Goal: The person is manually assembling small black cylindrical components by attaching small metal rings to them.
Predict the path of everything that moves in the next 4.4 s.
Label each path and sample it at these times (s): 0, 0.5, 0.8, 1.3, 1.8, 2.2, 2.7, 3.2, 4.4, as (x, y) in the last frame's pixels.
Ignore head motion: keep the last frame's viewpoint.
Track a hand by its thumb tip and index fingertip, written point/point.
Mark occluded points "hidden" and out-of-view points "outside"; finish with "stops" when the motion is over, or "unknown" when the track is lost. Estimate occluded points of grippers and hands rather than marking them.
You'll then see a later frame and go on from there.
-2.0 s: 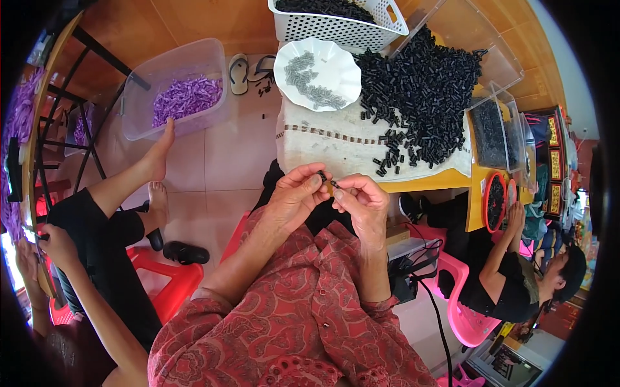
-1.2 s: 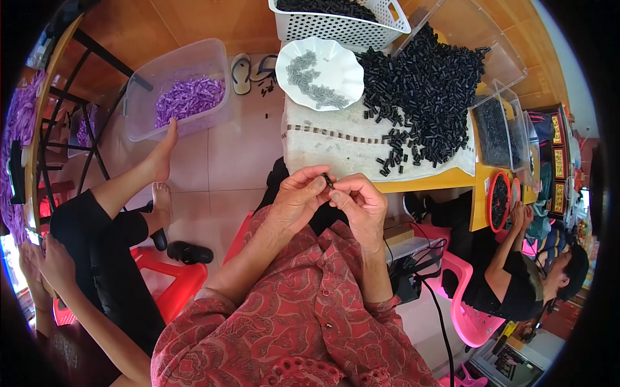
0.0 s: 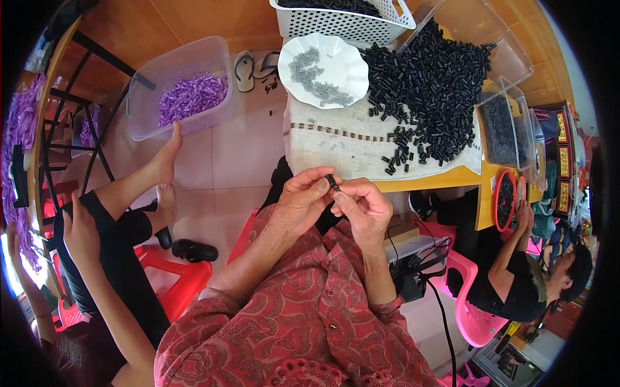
left hand: (322, 183)/(329, 169) (322, 183)/(329, 169) (324, 185)/(331, 172) (320, 181)/(328, 168) (323, 183)/(331, 171) (326, 187)/(332, 175) (327, 187)/(335, 173) (328, 187)/(336, 166) (331, 203)/(337, 171)

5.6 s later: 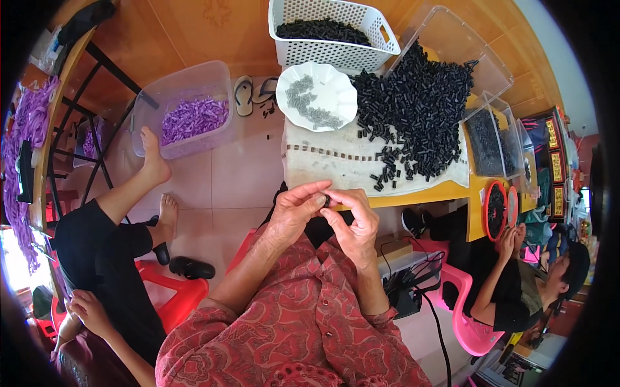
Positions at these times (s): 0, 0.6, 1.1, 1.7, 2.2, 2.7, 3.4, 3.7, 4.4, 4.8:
black cylindrical plastic housing: hidden hidden hidden hidden hidden hidden hidden hidden (354, 165) (333, 188)
left hand: (319, 197)/(328, 183) (315, 200)/(323, 185) (315, 198)/(324, 187) (313, 174)/(319, 165) (328, 33)/(320, 29) (311, 108)/(312, 104) (310, 191)/(311, 181) (309, 192)/(311, 182) (317, 193)/(319, 185) (322, 196)/(325, 182)
right hand: (327, 209)/(333, 193) (319, 210)/(325, 192) (320, 206)/(329, 190) (331, 196)/(340, 176) (343, 194)/(346, 184) (359, 190)/(361, 183) (387, 168)/(387, 162) (370, 144)/(367, 134) (355, 169)/(360, 163) (340, 192)/(341, 185)

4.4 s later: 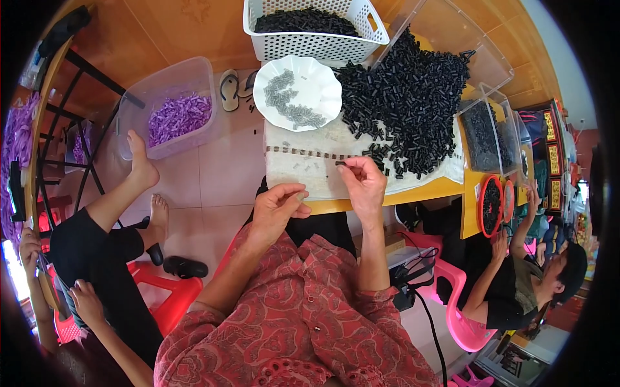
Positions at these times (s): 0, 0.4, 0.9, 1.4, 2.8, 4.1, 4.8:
black cylindrical plastic housing: (340, 164) (316, 190) (305, 198) (310, 201) (293, 192) (298, 197) (300, 199)
right hand: (341, 168)/(346, 162) (324, 194)/(325, 187) (316, 202)/(316, 196) (317, 204)/(317, 201) (318, 174)/(320, 169) (306, 203)/(313, 202) (310, 205)/(313, 206)

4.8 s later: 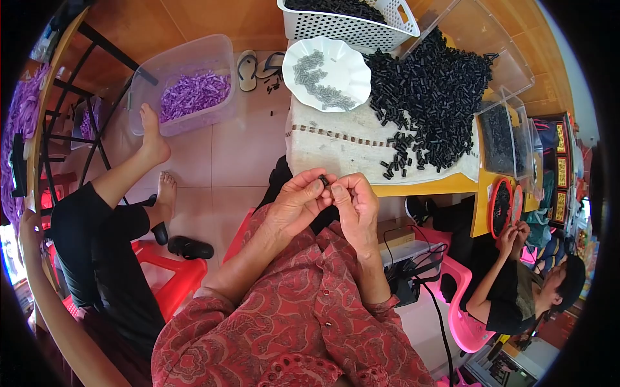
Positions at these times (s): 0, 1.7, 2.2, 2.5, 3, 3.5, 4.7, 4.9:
right hand: (333, 188)/(337, 189) (388, 128)/(388, 120) (393, 139)/(394, 135) (405, 141)/(405, 136) (398, 127)/(399, 124) (401, 132)/(400, 125) (337, 191)/(339, 181) (336, 192)/(337, 183)

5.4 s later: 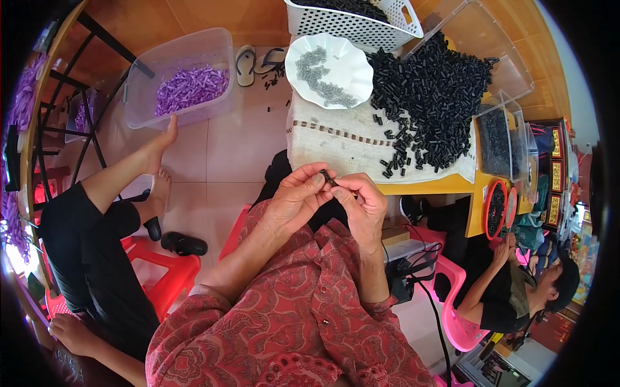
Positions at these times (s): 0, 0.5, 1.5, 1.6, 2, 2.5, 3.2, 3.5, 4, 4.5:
right hand: (335, 190)/(338, 183) (335, 189)/(339, 183) (333, 189)/(336, 182) (332, 188)/(337, 183) (330, 188)/(336, 184) (328, 193)/(336, 188) (331, 193)/(339, 190) (331, 195)/(338, 193) stops

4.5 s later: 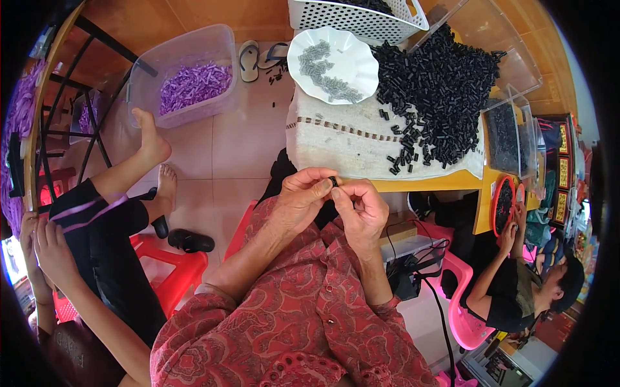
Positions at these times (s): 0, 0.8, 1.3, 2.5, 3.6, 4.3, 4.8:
black cylindrical plastic housing: (333, 181) (334, 183) (335, 183) (340, 191) (331, 176) (320, 169) (323, 172)
left hand: (325, 185)/(331, 172) (326, 181)/(336, 163) (328, 182)/(337, 165) (335, 208)/(341, 176) (322, 176)/(333, 160) (311, 169)/(319, 160) (314, 172)/(320, 161)
right hand: (336, 192)/(342, 193) (330, 194)/(342, 175) (327, 197)/(343, 172) (336, 199)/(347, 184) (346, 197)/(352, 181) outside (332, 183)/(342, 169)

